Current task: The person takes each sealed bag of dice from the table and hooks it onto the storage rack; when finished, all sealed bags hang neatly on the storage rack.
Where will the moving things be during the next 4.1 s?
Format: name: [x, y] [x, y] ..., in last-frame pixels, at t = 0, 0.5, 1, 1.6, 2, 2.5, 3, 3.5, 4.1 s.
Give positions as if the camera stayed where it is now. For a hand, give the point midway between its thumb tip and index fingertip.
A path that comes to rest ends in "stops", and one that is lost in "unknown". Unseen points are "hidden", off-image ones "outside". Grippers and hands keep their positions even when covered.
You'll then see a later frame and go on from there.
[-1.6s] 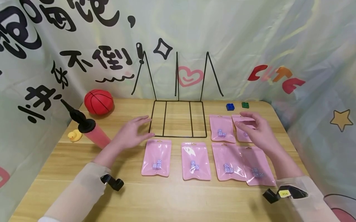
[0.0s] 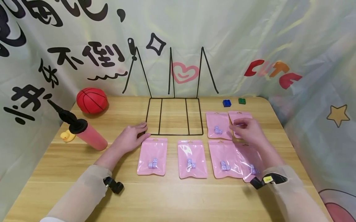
pink sealed bag of dice: [219, 125] [218, 125] [215, 126] [218, 124] [219, 122] [219, 114] [217, 113] [212, 114] [214, 107]
right hand: [235, 125] [229, 127] [229, 127] [232, 124] [233, 125] [234, 119] [231, 118] [227, 120] [228, 113]

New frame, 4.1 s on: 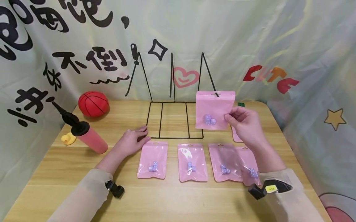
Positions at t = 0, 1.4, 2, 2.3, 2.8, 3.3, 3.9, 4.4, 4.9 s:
pink sealed bag of dice: [214, 110] [207, 89] [206, 85] stops
pink sealed bag of dice: [236, 135] [236, 135] [236, 135] [236, 135] [236, 135] [241, 127] [241, 127] [241, 124] [238, 119]
right hand: [227, 116] [221, 94] [227, 93] [235, 101] [252, 114] [255, 126] [254, 128] [254, 125] [251, 122]

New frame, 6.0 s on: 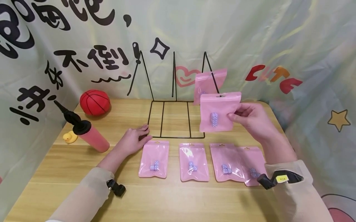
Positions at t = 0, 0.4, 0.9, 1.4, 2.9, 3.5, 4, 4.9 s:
pink sealed bag of dice: [219, 112] [214, 105] [212, 97] [211, 94] stops
pink sealed bag of dice: [254, 165] [254, 165] [254, 165] [254, 165] [254, 165] [253, 165] [258, 156] [230, 125]
right hand: [230, 114] [226, 108] [224, 101] [232, 101] [269, 150] [266, 160] [273, 152] [247, 125]

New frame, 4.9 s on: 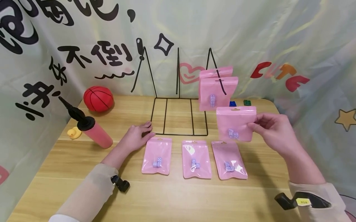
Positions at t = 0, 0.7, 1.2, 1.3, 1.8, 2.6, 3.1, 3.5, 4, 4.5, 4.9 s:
pink sealed bag of dice: [236, 124] [209, 117] [189, 115] [185, 115] [177, 108] [177, 90] [178, 86] stops
right hand: [252, 123] [226, 118] [206, 116] [203, 115] [194, 110] [191, 93] [193, 88] [195, 93] [204, 109] [220, 123] [233, 133]

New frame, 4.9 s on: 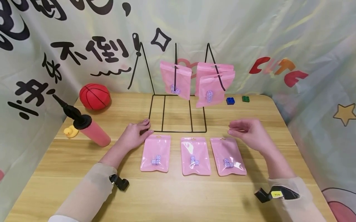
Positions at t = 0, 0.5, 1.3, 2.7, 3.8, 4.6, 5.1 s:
pink sealed bag of dice: [228, 157] [227, 156] [226, 155] [215, 131] [174, 110] [175, 98] [175, 93]
right hand: [232, 129] [242, 147] [241, 153] [232, 128] [193, 109] [192, 100] [191, 97]

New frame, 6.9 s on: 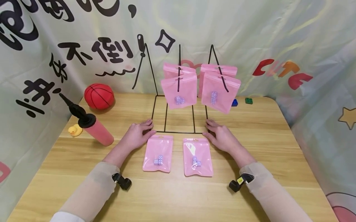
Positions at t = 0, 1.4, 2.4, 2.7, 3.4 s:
pink sealed bag of dice: [158, 154] [159, 153] [153, 131] [148, 125] [137, 104]

